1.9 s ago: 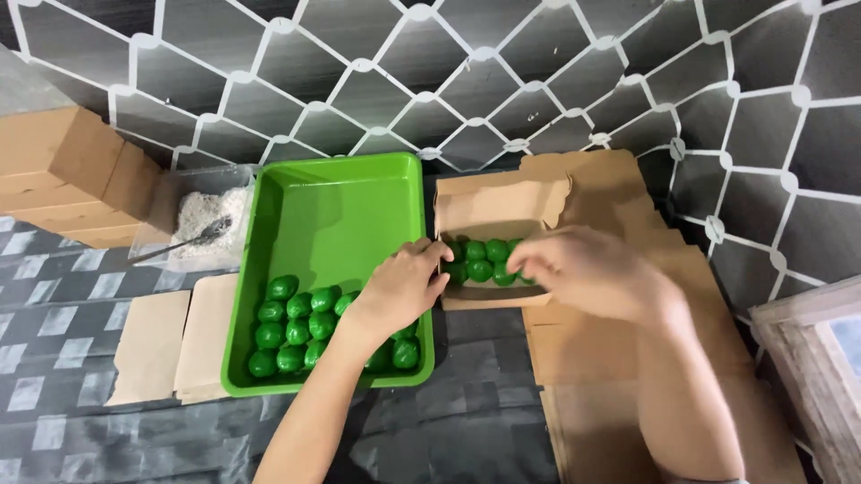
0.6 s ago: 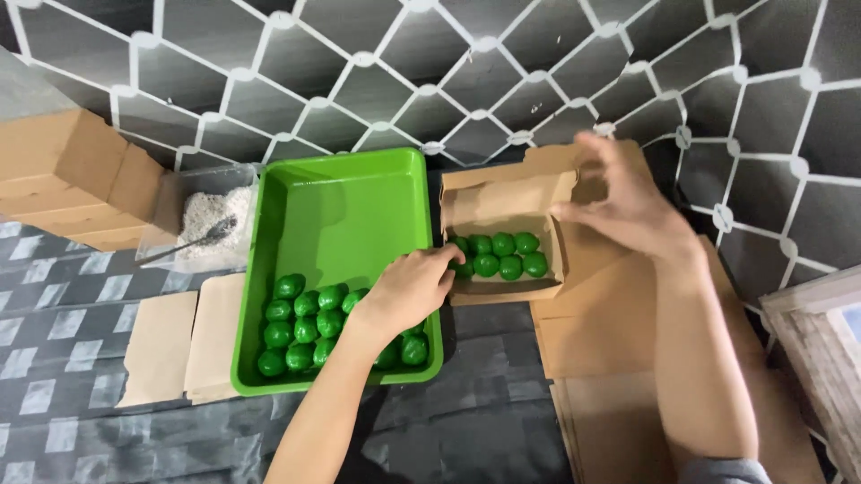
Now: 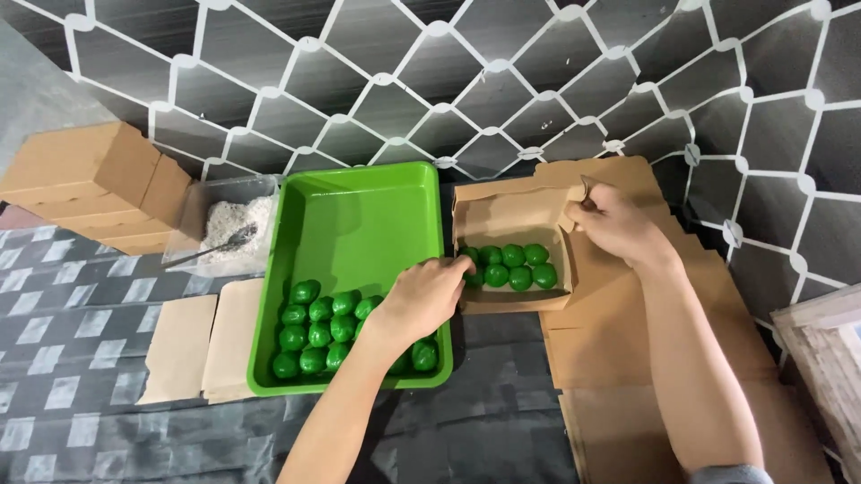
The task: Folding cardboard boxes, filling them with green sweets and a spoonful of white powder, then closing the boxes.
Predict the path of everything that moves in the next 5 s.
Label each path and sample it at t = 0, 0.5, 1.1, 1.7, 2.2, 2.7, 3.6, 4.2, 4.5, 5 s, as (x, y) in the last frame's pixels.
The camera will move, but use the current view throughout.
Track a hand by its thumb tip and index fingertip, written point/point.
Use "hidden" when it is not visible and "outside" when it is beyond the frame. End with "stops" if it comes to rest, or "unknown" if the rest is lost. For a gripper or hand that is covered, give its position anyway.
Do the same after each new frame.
left hand: (454, 288)/(464, 272) (454, 285)/(465, 272) (511, 301)/(506, 294) (520, 334)/(505, 301) (529, 333)/(511, 293) (571, 337)/(538, 298) (575, 354)/(546, 292) (314, 224)/(318, 212) (190, 256)/(185, 252) (199, 251)/(206, 243)
right hand: (570, 212)/(570, 223) (568, 224)/(567, 224) (535, 238)/(561, 211) (537, 231)/(561, 232) (522, 221)/(559, 209) (538, 227)/(534, 213) (550, 214)/(548, 210) (555, 209)/(574, 215) (550, 223)/(564, 223) (551, 210)/(580, 220)

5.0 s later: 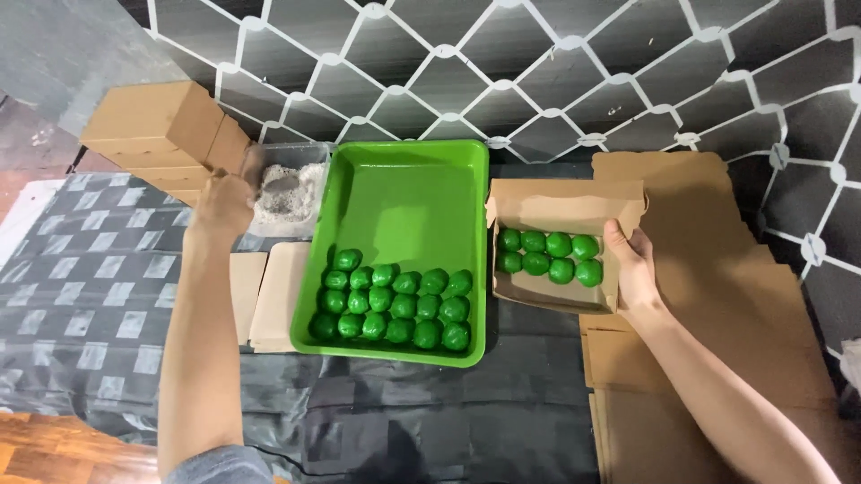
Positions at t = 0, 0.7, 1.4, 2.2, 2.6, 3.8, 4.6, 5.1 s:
metal spoon: (264, 190) (262, 176) (277, 205) (250, 210) (250, 217) (248, 213) (247, 212) (261, 208)
left hand: (247, 207)/(254, 200) (229, 183)/(234, 190) (272, 219)/(269, 214) (230, 229)/(245, 211) (228, 237)/(242, 223) (232, 226)/(242, 222) (223, 227)/(235, 222) (247, 218)/(262, 214)
right hand: (600, 202)/(629, 215) (594, 209)/(596, 213) (586, 200)/(589, 212) (586, 214)/(618, 227) (585, 199)/(614, 210) (584, 202)/(617, 210) (586, 207)/(618, 219) (587, 211)/(615, 222)

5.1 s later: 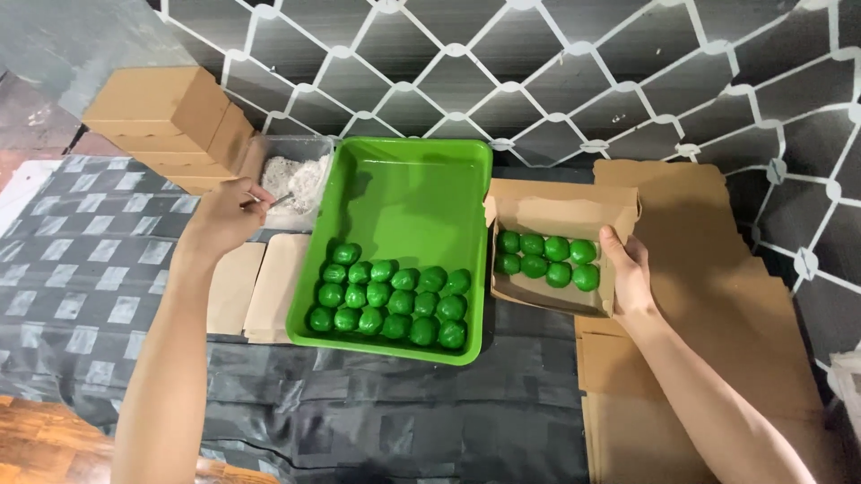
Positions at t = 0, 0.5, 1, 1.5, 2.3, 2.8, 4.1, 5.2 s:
metal spoon: (270, 200) (402, 224) (517, 260) (543, 287) (556, 294) (555, 295) (526, 284) (542, 293)
left hand: (256, 209)/(271, 206) (373, 230)/(382, 235) (489, 261)/(493, 269) (512, 286)/(519, 288) (523, 297)/(533, 299) (522, 299)/(533, 297) (495, 287)/(506, 286) (514, 297)/(523, 292)
right hand: (595, 219)/(621, 231) (590, 206)/(615, 217) (597, 217)/(589, 231) (596, 207)/(588, 216) (600, 217)/(596, 236) (601, 213)/(600, 237) (601, 214)/(598, 229) (600, 229)/(595, 238)

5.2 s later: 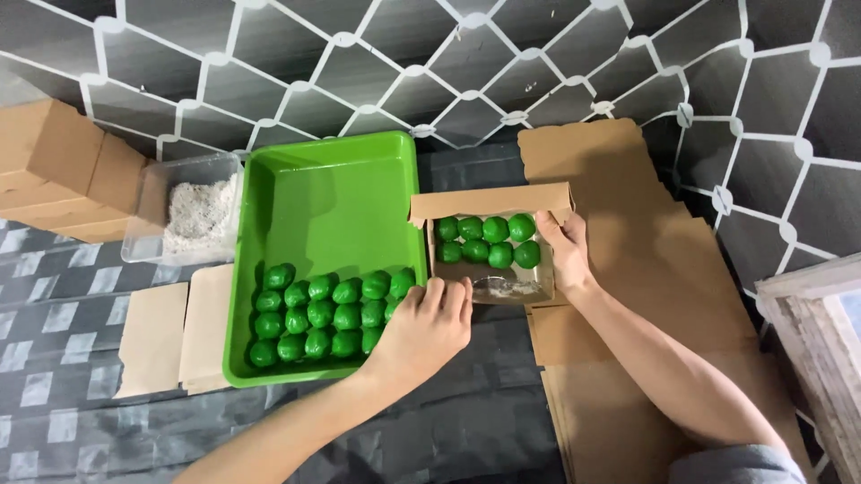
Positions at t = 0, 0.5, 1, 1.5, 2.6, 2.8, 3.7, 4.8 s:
metal spoon: (480, 284) (465, 286) (434, 284) (433, 289) (202, 210) (197, 217) (162, 235) (147, 241)
left hand: (453, 294)/(462, 286) (434, 303)/(446, 286) (397, 296)/(414, 293) (404, 310)/(417, 297) (195, 217)/(204, 216) (181, 220)/(194, 213) (137, 257)/(154, 250) (133, 261)/(145, 252)
right hand: (528, 206)/(525, 215) (544, 211)/(534, 198) (518, 191)/(532, 193) (524, 189)/(526, 202) (538, 197)/(540, 204) (539, 200)/(540, 204) (541, 206)/(549, 203) (520, 191)/(529, 206)

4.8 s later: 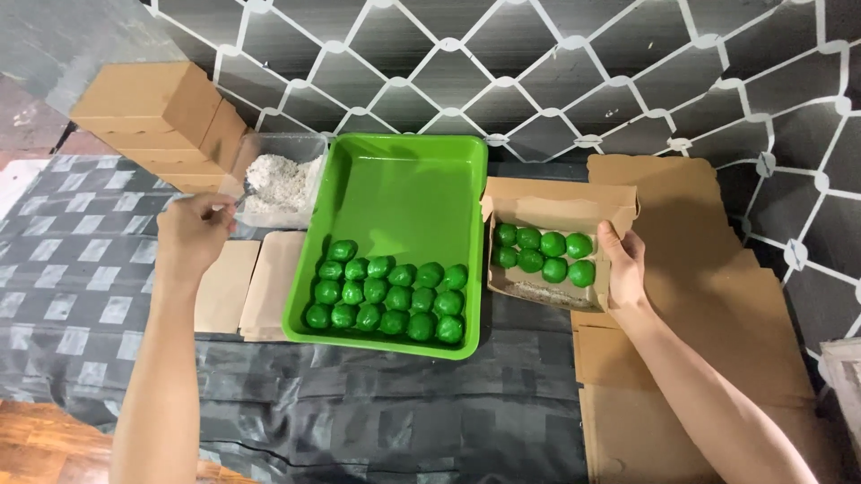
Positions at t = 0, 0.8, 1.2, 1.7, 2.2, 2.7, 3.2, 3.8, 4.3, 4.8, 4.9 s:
metal spoon: (239, 199) (243, 189) (247, 198) (290, 207) (447, 261) (494, 267) (524, 282) (513, 282) (517, 278) (553, 289) (558, 290)
left hand: (225, 214)/(236, 208) (227, 218)/(233, 214) (232, 220)/(240, 218) (277, 224)/(284, 214) (418, 274)/(429, 274) (467, 269)/(476, 272) (494, 283)/(493, 290) (482, 284)/(481, 295) (486, 280)/(484, 294) (518, 292)/(518, 305) (527, 291)/(525, 304)
right hand: (590, 210)/(594, 227) (587, 205)/(599, 226) (592, 213)/(609, 240) (601, 222)/(614, 233) (590, 205)/(603, 231) (590, 204)/(599, 239) (594, 212)/(605, 218) (594, 210)/(595, 225) (593, 223)/(591, 240) stops

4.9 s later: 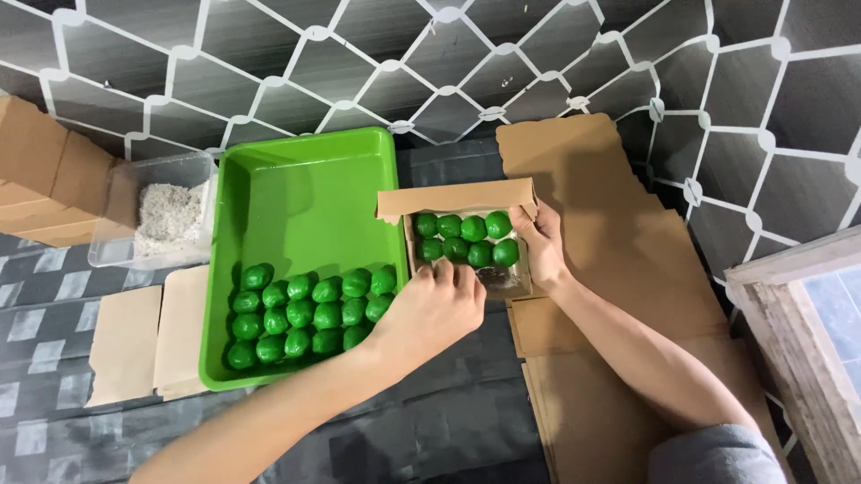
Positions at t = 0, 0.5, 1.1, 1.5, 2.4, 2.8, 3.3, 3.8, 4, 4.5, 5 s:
open cardboard box with green sweets: (463, 239) (462, 234) (468, 216) (468, 216) (468, 216) (468, 216) (468, 216) (468, 216) (468, 216) (465, 219) (474, 236)
metal spoon: (482, 277) (491, 276) (440, 257) (428, 268) (418, 262) (397, 257) (385, 253) (406, 252) (419, 252) (423, 270) (429, 281)
left hand: (451, 285)/(452, 298) (463, 282)/(465, 286) (406, 264)/(416, 275) (389, 278)/(405, 284) (381, 275)/(399, 277) (355, 270)/(371, 274) (347, 264)/(358, 271) (368, 266)/(383, 269) (379, 266)/(399, 269) (393, 276)/(398, 288) (406, 284)/(400, 308)
right hand: (504, 203)/(503, 214) (502, 195)/(492, 207) (560, 200)/(551, 203) (521, 258)/(518, 264) (499, 253)/(484, 260) (473, 244)/(479, 263) (445, 244)/(458, 242) (488, 226)/(503, 231) (531, 193)/(564, 187) (495, 182)/(511, 215) (517, 197)/(518, 221)

